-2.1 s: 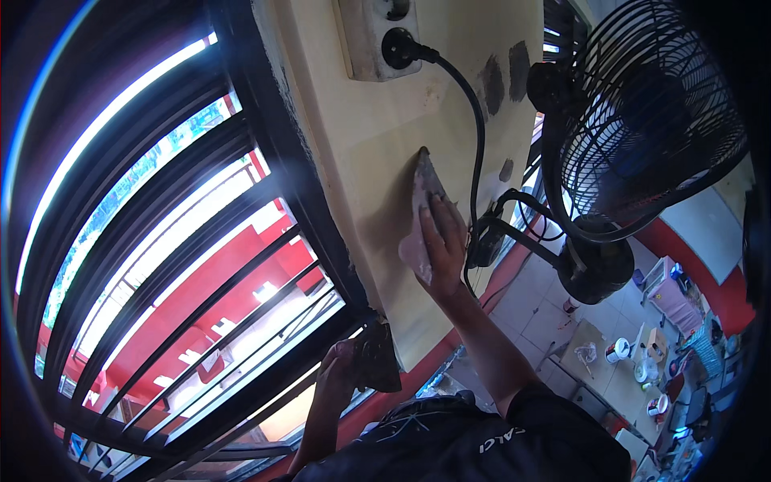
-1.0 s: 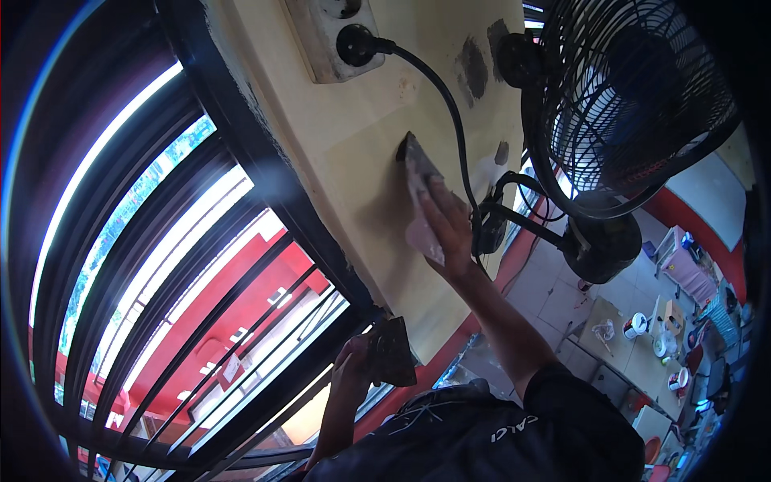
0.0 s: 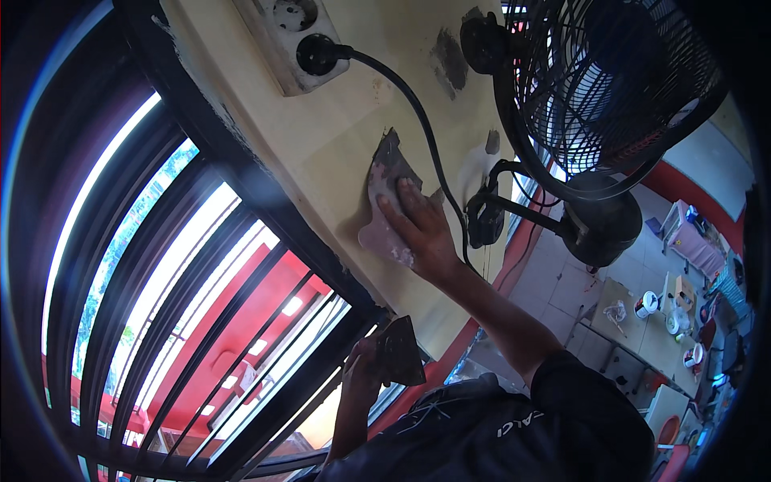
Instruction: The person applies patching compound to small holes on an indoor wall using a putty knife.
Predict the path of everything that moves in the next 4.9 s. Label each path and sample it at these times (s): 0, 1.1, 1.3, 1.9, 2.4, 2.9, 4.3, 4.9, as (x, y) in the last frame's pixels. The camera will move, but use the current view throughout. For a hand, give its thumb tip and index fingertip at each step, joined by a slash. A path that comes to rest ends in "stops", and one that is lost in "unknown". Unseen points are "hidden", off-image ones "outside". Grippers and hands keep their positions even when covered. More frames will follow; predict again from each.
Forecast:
putty knife with pink handle: (389, 201) (393, 220) (427, 183) (415, 187) (406, 179) (412, 221) (411, 238) (465, 281)
left hand: (375, 348)/(384, 337) (361, 350)/(377, 337) (365, 347)/(382, 336) (365, 347)/(382, 335) (365, 347)/(383, 339) (371, 346)/(385, 333) (368, 352)/(382, 338) (354, 341)/(368, 322)
right hand: (397, 233)/(383, 198) (405, 248)/(396, 215) (427, 214)/(430, 176) (422, 221)/(421, 182) (411, 215)/(411, 175) (421, 253)/(417, 214) (418, 262)/(416, 233) (475, 300)/(473, 272)

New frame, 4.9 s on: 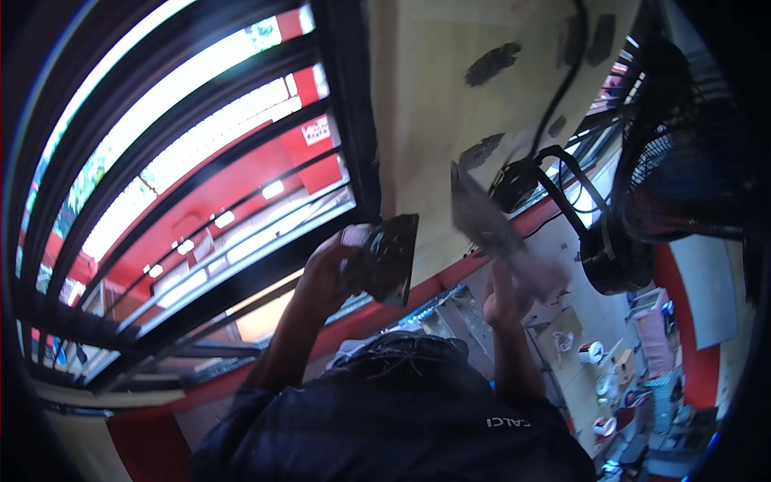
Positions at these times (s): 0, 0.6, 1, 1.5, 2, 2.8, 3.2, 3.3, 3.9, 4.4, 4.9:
putty knife with pink handle: (500, 235) (472, 278) (490, 272) (477, 280) (507, 279) (539, 123) (532, 116) (528, 122) (494, 137) (490, 141) (509, 271)
putty knife caked with gray compound: (383, 257) (391, 247) (378, 265) (368, 260) (375, 262) (361, 279) (368, 281) (371, 282) (383, 282) (375, 280) (386, 272)
left hand: (353, 244)/(374, 231) (361, 227)/(381, 217) (355, 248)/(370, 237) (343, 247)/(364, 241) (348, 246)/(365, 236) (331, 268)/(348, 255) (334, 270)/(352, 257) (338, 270)/(355, 256) (349, 269)/(367, 264) (344, 263)/(364, 253) (352, 255)/(369, 240)
right hand: (499, 258)/(513, 230) (476, 292)/(476, 278) (495, 290)/(510, 267) (488, 289)/(493, 269) (496, 293)/(510, 272) (528, 127)/(535, 112) (522, 113)/(527, 96) (515, 118)/(521, 98) (497, 135)/(495, 115) (485, 139)/(485, 118) (486, 292)/(484, 279)

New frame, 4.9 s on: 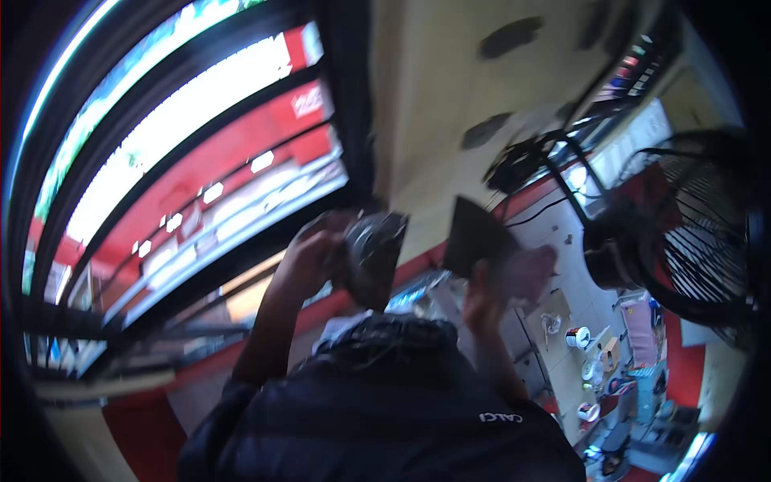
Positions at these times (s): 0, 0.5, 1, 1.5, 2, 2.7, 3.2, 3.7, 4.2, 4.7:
putty knife with pink handle: (498, 254) (504, 247) (490, 247) (509, 242) (500, 261) (455, 269) (484, 256) (615, 201) (614, 99) (615, 68)
putty knife caked with gray compound: (371, 255) (382, 266) (394, 268) (410, 268) (406, 265) (408, 266) (419, 264) (401, 275) (377, 274) (384, 277)
left hand: (336, 239)/(353, 222) (360, 256)/(371, 237) (372, 251)/(386, 236) (391, 241)/(411, 232) (381, 252)/(403, 234) (407, 234)/(416, 230) (397, 247)/(410, 240) (388, 245)/(405, 250) (361, 252)/(378, 255) (366, 260)/(381, 259)
right hand: (473, 276)/(472, 262) (505, 266)/(522, 243) (497, 262)/(508, 232) (518, 260)/(536, 218) (512, 275)/(522, 237) (476, 276)/(472, 255) (507, 265)/(497, 241) (618, 242)/(642, 201) (635, 136)/(631, 98) (610, 83)/(614, 71)

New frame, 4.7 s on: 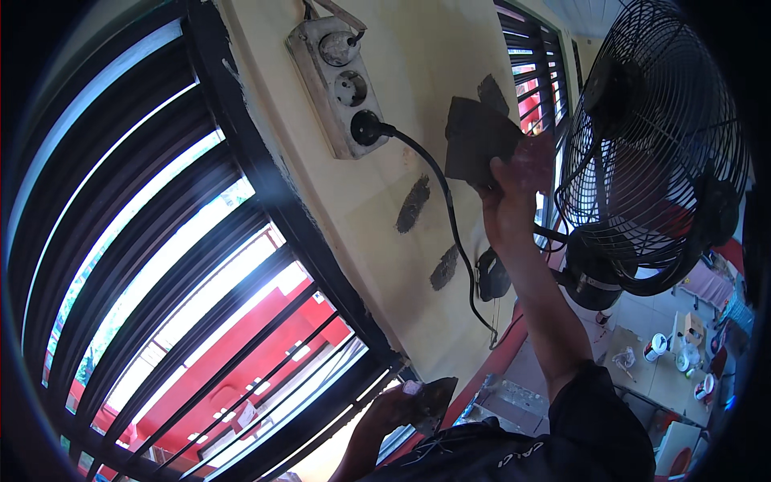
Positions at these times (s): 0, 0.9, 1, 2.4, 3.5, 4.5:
putty knife with pink handle: (496, 147) (422, 200) (428, 212) (495, 349) (478, 367) (460, 365)
putty knife caked with gray compound: (428, 402) (428, 403) (429, 402) (442, 390) (426, 358) (430, 364)
left hand: (408, 395)/(420, 390) (415, 410)/(414, 402) (416, 409)/(414, 401) (425, 372)/(434, 358) (421, 369)/(425, 357) (430, 390)/(424, 368)
right hand: (499, 164)/(499, 149) (442, 221)/(433, 204) (446, 224)/(437, 206) (505, 355)/(513, 302) (485, 371)/(479, 363) (469, 369)/(457, 364)

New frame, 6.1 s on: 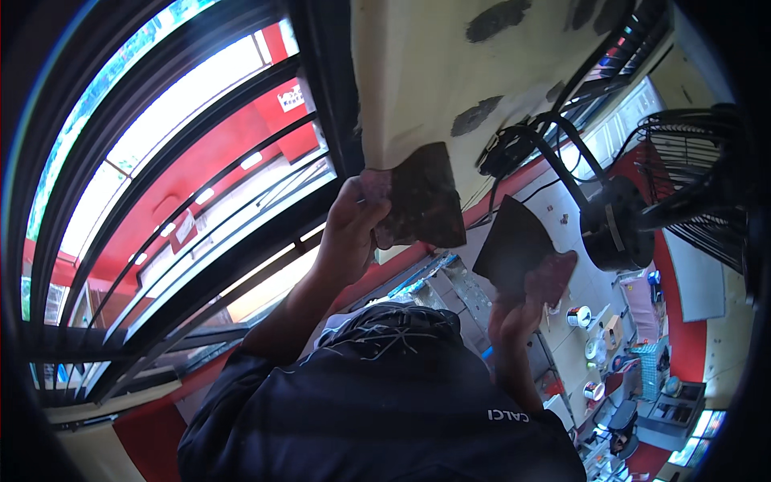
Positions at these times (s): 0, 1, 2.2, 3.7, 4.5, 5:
putty knife with pink handle: (524, 255) (480, 242) (464, 258) (549, 210) (558, 116) (568, 86)
putty knife caked with gray compound: (413, 198) (430, 219) (401, 252) (391, 266) (384, 281) (385, 280)
left hand: (381, 203)/(387, 187) (419, 246)/(415, 233) (410, 204)/(406, 215) (376, 235)/(371, 252) (363, 253)/(374, 255) (364, 254)/(378, 254)
right hand: (532, 276)/(540, 260) (479, 260)/(487, 241) (470, 269)/(467, 251) (551, 229)/(551, 221) (542, 130)/(545, 115) (539, 86)/(537, 78)

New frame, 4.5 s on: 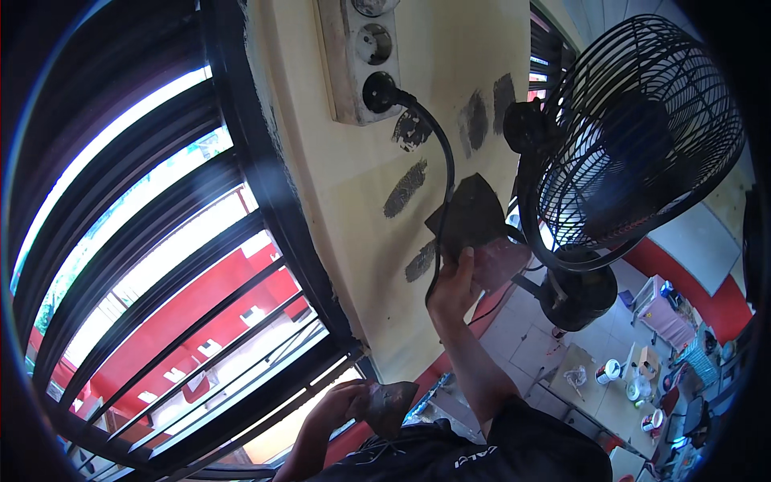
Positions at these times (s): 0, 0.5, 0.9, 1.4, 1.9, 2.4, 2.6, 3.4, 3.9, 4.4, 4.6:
putty knife with pink handle: (479, 231) (475, 205) (438, 188) (437, 172) (450, 162) (429, 168) (427, 179) (431, 165) (429, 184) (420, 166) (422, 172)
right hand: (469, 250)/(470, 234) (452, 219)/(450, 211) (437, 198)/(439, 174) (444, 193)/(441, 162) (449, 175)/(452, 155) (422, 186)/(428, 157) (422, 193)/(426, 165) (428, 190)/(432, 154) (440, 222)/(439, 188) (430, 193)/(426, 173) (441, 202)/(436, 189)

